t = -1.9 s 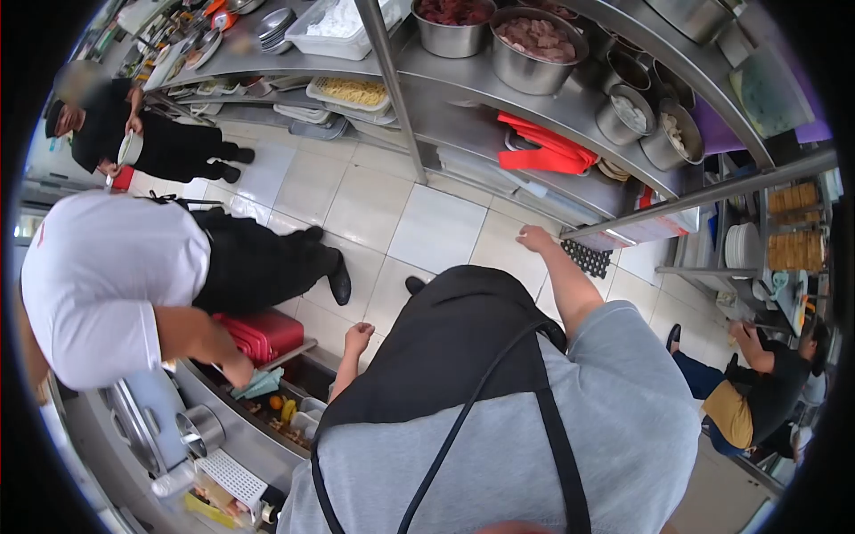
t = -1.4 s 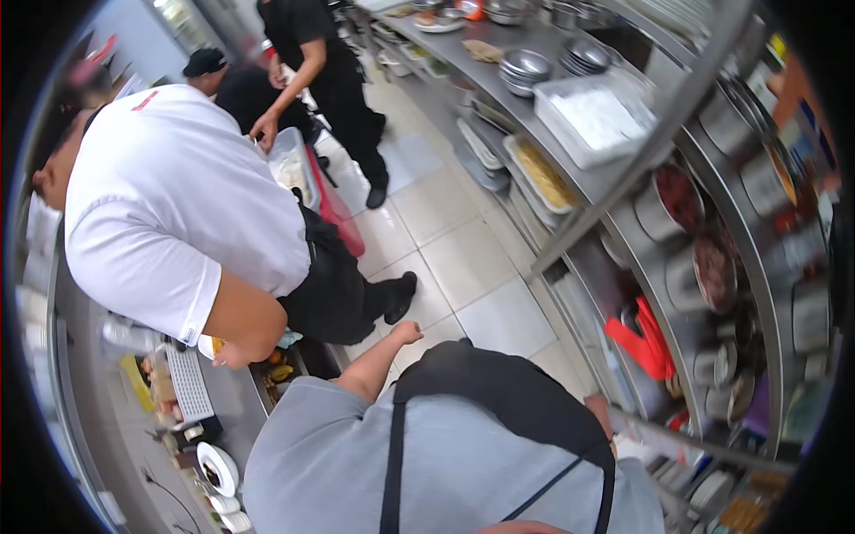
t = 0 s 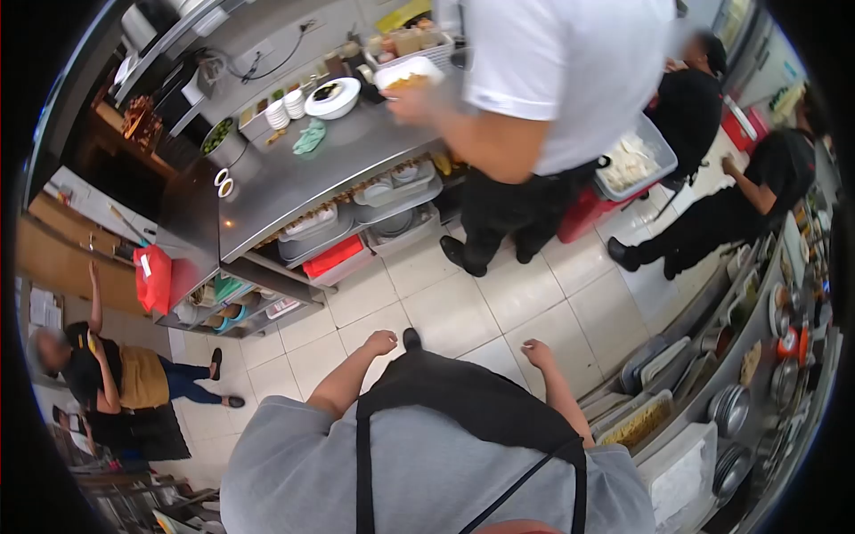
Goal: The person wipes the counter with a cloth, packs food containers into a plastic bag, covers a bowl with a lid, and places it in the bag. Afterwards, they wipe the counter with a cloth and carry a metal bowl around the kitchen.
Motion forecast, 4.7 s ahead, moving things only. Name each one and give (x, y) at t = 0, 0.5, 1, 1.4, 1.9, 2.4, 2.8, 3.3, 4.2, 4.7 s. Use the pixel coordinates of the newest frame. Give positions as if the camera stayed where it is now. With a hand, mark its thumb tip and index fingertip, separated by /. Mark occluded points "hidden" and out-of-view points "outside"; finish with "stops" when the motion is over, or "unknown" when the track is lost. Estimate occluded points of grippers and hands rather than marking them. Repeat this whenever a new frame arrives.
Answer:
white paper bowl of green beans: hidden (527, 80) (527, 80) (522, 76) (455, 106) (396, 140) (285, 191) (275, 193) (280, 184) (274, 176)
green cleaning cloth: (310, 138) (310, 138) (310, 138) (310, 138) (310, 138) (310, 138) (310, 138) (287, 155) (303, 156) (300, 151)
left hand: (394, 347)/(394, 343) (304, 322)/(305, 321) (266, 213)/(254, 200) (281, 215)/(264, 199) (281, 214)/(264, 198) (280, 188)/(274, 179) (253, 183)/(256, 178) (251, 173)/(252, 171) (266, 163)/(267, 161) (252, 175)/(252, 177)
right hand: (521, 348)/(525, 344) (361, 244)/(364, 236) (433, 82)/(427, 78) (430, 45)/(425, 40) (493, 94)/(499, 97) (370, 133)/(374, 124) (291, 168)/(280, 157) (274, 150)/(278, 144) (277, 156)/(281, 152) (292, 156)/(292, 154)

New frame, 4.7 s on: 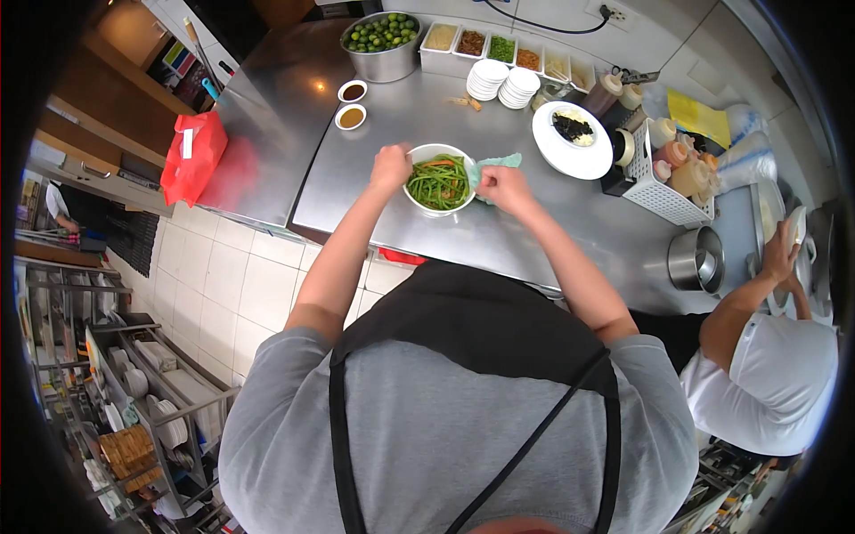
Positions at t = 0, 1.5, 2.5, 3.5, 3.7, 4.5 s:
white paper bowl of green beans: (440, 180) (436, 157) stops
clear round plastic lid: hidden hidden hidden (473, 109) (449, 140) (435, 156)
left hand: (410, 154)/(407, 153) (395, 160)/(399, 163) (396, 159)/(400, 164) (381, 157)/(386, 168) (377, 145)/(384, 151) (407, 132)/(406, 135)

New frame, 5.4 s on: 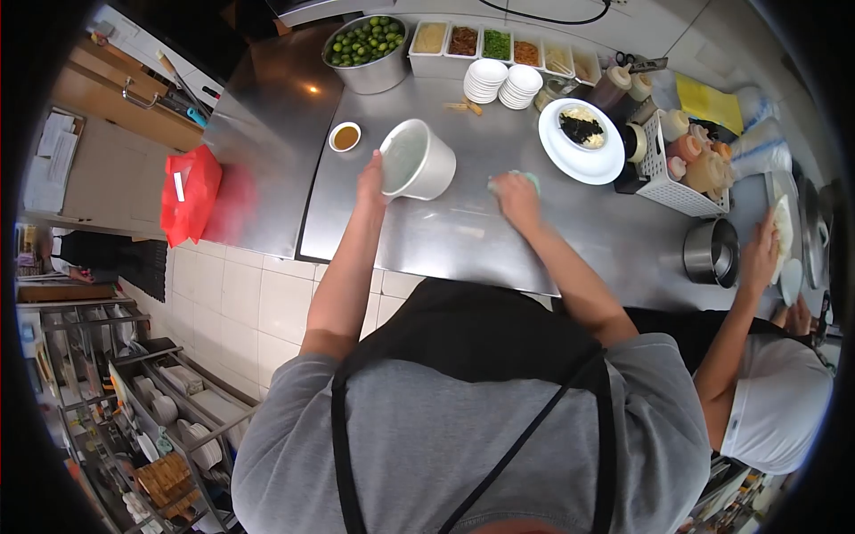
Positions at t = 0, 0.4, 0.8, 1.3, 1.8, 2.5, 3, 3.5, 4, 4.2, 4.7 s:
white paper bowl of green beans: (418, 160) (429, 142) (425, 151) (419, 176) (419, 176) (419, 176) (419, 176) (425, 176) (413, 179) (380, 186) (119, 218)
green cleaning cloth: (521, 182) (450, 158) (513, 214) stops
clear round plastic lid: (403, 156) (405, 143) (414, 148) (419, 173) (419, 173) (419, 173) (419, 173) (426, 173) (416, 176) (388, 179) (124, 206)
red plastic bag with receipt: (190, 195) (190, 195) (190, 195) (190, 195) (190, 195) (190, 195) (190, 195) (190, 195) (190, 195) (190, 195) (200, 216)
black tape dispenser: (631, 156) (631, 156) (631, 156) (633, 157) (616, 183) (623, 188) (618, 192) (618, 192) (618, 192) (618, 192) hidden
left hand: (376, 152)/(391, 154) (398, 150)/(416, 143) (376, 132)/(390, 132) (427, 134)/(412, 120) (612, 221)/(612, 227) (611, 210)/(603, 204) (382, 123)/(380, 120) (402, 164)/(399, 164) (243, 200)/(247, 203) (178, 233)/(180, 233) (180, 235)/(180, 228)
right hand: (490, 193)/(492, 179) (439, 173)/(438, 147) (524, 215)/(528, 188) (626, 179)/(648, 172) (617, 192)/(613, 194) (582, 325)/(580, 322) (450, 230)/(457, 232) (433, 212)/(441, 184) (448, 179)/(446, 170) (422, 179)/(419, 169) (146, 192)/(148, 186)

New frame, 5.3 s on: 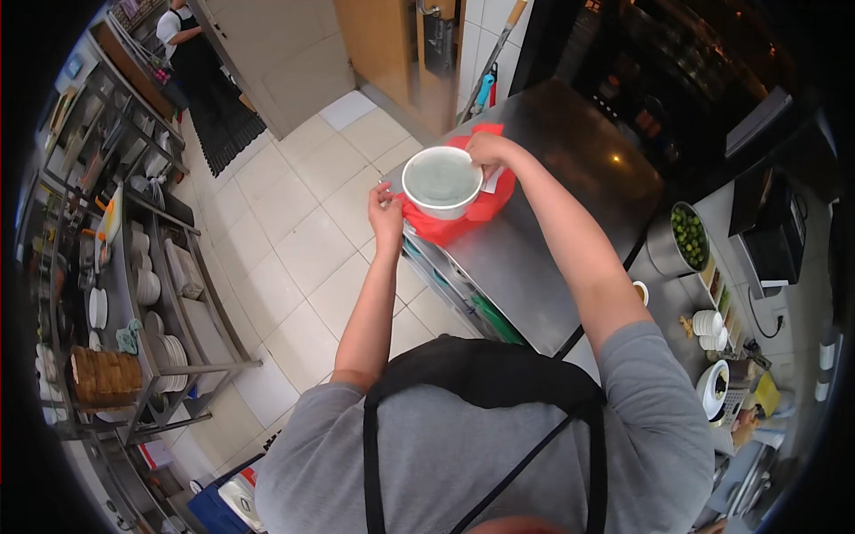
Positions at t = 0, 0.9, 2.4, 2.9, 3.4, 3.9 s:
white paper bowl of green beans: (442, 184) (438, 173) (582, 229) (582, 229) (582, 229) (572, 254)
clear round plastic lid: (442, 178) (437, 171) (581, 232) (581, 232) (581, 232) (574, 254)
red plastic bag with receipt: (458, 207) (448, 189) (472, 176) (473, 192) (465, 198) (452, 203)
left hand: (395, 200)/(387, 185) (388, 157)/(385, 136) (429, 164)/(436, 154) (441, 177)/(439, 167) (461, 156)/(475, 132) (393, 204)/(392, 172)
right hand: (471, 163)/(466, 162) (461, 181)/(461, 174) (468, 159)/(466, 157) (491, 174)/(485, 175) (474, 190)/(460, 179) (594, 250)/(587, 252)

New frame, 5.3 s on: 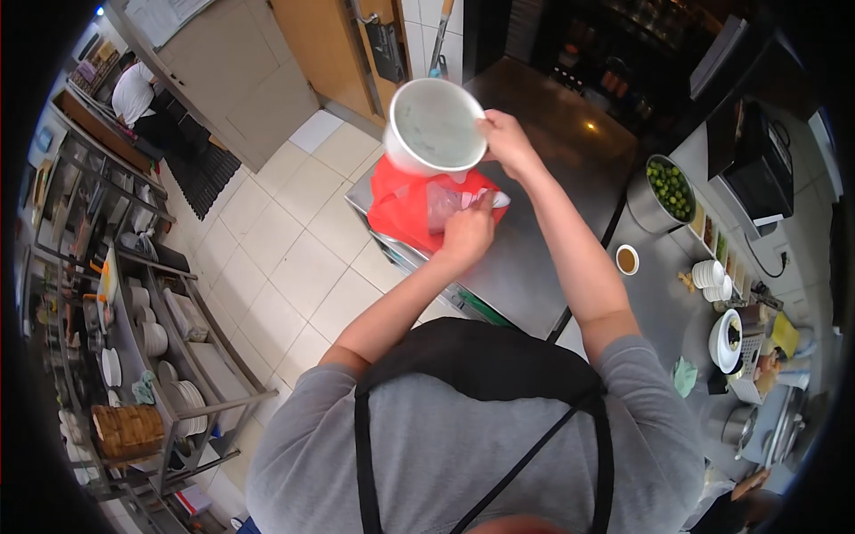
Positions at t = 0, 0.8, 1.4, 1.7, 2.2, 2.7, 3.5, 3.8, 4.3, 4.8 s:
white paper bowl of green beans: (434, 128) (443, 188) (439, 171) (439, 171) (439, 171) (439, 171) (509, 126) (530, 99) (540, 98) (540, 98)
green cleaning cloth: (684, 376) (684, 376) (684, 376) (684, 376) (684, 376) (684, 376) (684, 376) (684, 376) (690, 379) (675, 361)
clear round plastic lid: (438, 124) (443, 185) (439, 170) (439, 170) (439, 170) (439, 170) (510, 125) (530, 98) (541, 96) (541, 96)
red plastic bag with receipt: (425, 203) (443, 216) (438, 200) (440, 204) (437, 200) (441, 199) (503, 158) (512, 125) (518, 121) (518, 121)
left hand: (492, 219)/(484, 200) (399, 216)/(397, 189) (446, 211)/(458, 192) (437, 223)/(454, 213) (380, 207)/(368, 198) (412, 218)/(407, 211) (477, 171)/(476, 166) (498, 127)/(503, 123) (526, 194)/(519, 189) (649, 338)/(649, 328)
right hand: (478, 125)/(472, 125) (459, 158)/(459, 158) (492, 202)/(489, 190) (500, 203)/(502, 195) (500, 205)/(502, 198) (508, 219)/(504, 215) (575, 278)/(579, 271) (612, 383)/(615, 380) (680, 393)/(681, 382) (659, 368)/(661, 365)

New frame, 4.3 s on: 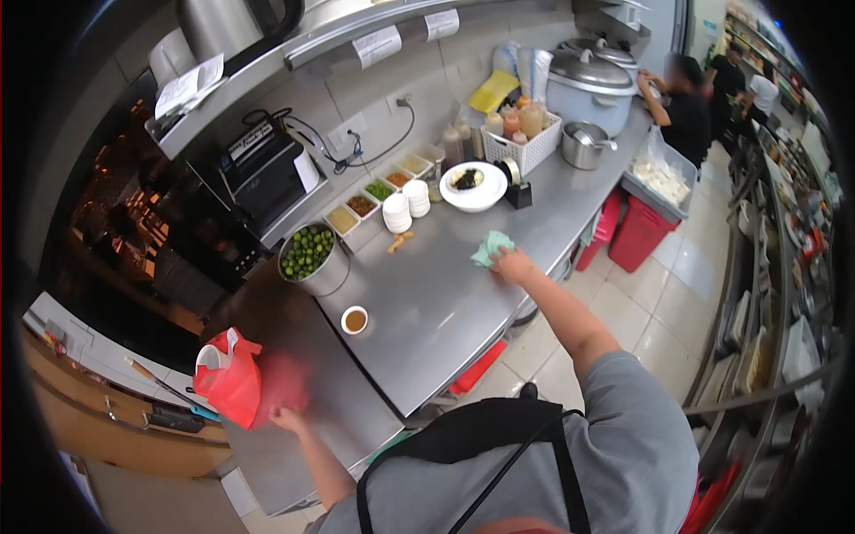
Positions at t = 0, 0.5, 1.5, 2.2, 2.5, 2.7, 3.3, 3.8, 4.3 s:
green cleaning cloth: (492, 248) (473, 263) (531, 220) hidden hidden hidden hidden hidden hidden
left hand: (278, 401)/(275, 404) (402, 333)/(394, 331) (539, 245)/(544, 239) (646, 247)/(642, 246) (606, 269)/(600, 268) (620, 246)/(616, 246) (684, 238)/(678, 239) (698, 208)/(693, 211) (724, 183)/(722, 184)
right hand: (502, 264)/(492, 261) (473, 287)/(471, 284) (627, 308)/(630, 303) (682, 405)/(679, 407) (691, 338)/(690, 343) (703, 322)/(702, 326) (715, 364)/(715, 373) (744, 238)/(744, 241) (752, 276)/(753, 283)

